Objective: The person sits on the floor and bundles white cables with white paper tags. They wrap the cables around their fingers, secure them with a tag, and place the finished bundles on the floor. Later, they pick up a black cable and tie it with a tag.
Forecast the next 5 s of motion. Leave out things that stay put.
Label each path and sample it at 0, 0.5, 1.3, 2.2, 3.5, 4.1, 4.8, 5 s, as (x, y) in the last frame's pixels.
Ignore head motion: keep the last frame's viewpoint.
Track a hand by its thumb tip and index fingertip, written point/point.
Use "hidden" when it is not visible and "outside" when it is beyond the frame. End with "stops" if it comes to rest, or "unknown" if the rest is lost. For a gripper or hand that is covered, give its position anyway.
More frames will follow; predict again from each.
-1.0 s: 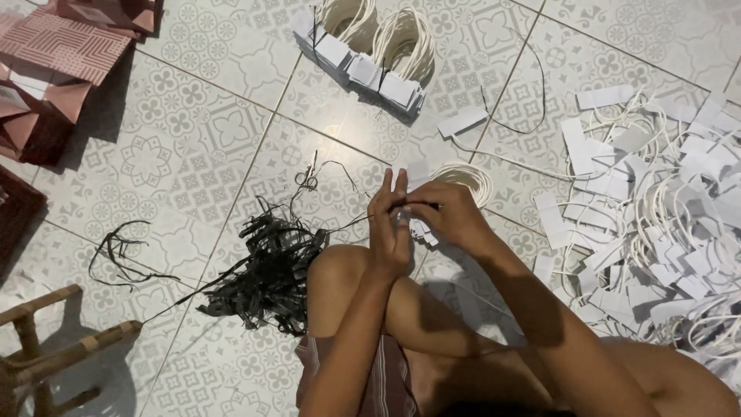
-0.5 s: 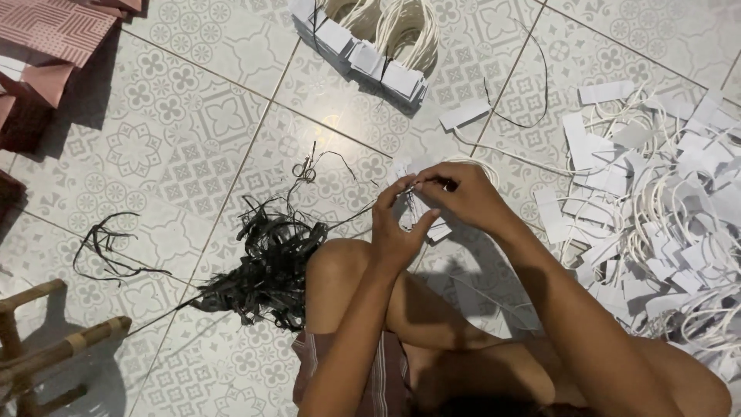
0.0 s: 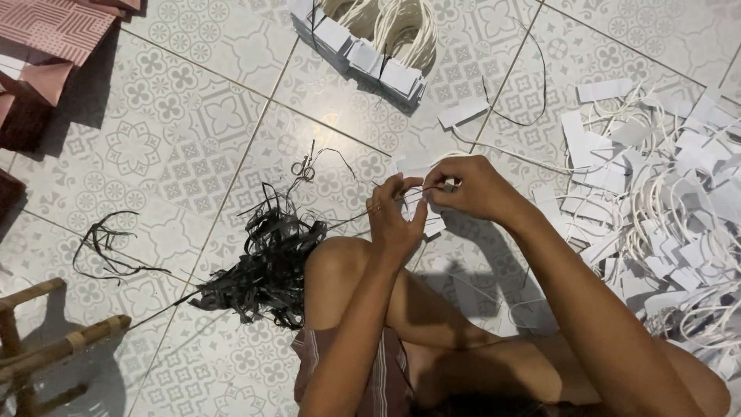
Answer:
black tying string: (417, 191) (410, 190) (406, 186) (410, 190) (407, 201) (406, 191) (387, 189) (385, 188)
left hand: (423, 203)/(402, 179) (407, 218)/(390, 194) (414, 192)/(419, 180) (402, 184)/(405, 187) (398, 217)/(402, 177) (401, 199)/(404, 192) (405, 194)/(402, 193) (407, 189)/(401, 192)
right hand: (432, 195)/(429, 188) (423, 188)/(434, 194) (417, 191)/(422, 198) (424, 192)/(429, 190) (428, 176)/(430, 170) (410, 184)/(413, 179) (403, 196)/(402, 188) (409, 188)/(407, 181)

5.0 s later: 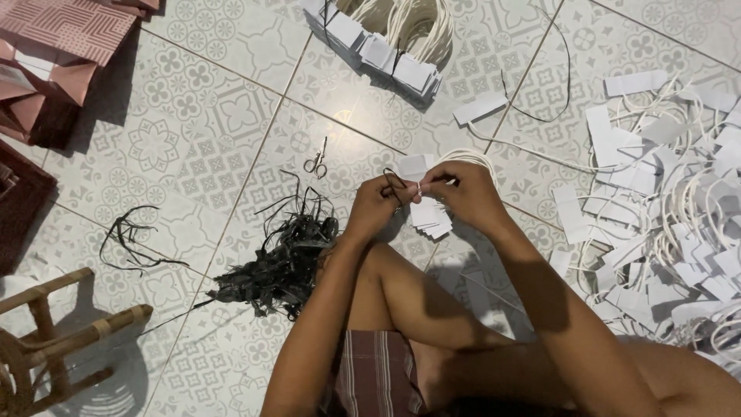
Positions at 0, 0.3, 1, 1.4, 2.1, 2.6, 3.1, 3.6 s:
left hand: (422, 191)/(415, 193) (418, 189)/(410, 193) (416, 186)/(413, 189) (413, 184)/(411, 185) (411, 188)/(410, 183) (419, 183)/(418, 189) (411, 184)/(410, 190) (401, 190)/(396, 179)
right hand: (424, 189)/(422, 182) (421, 190)/(419, 174) (412, 276)/(406, 271) (425, 248)/(413, 244) (396, 205)/(396, 194) (415, 184)/(415, 178) (411, 195)/(412, 183) (414, 187)/(416, 183)

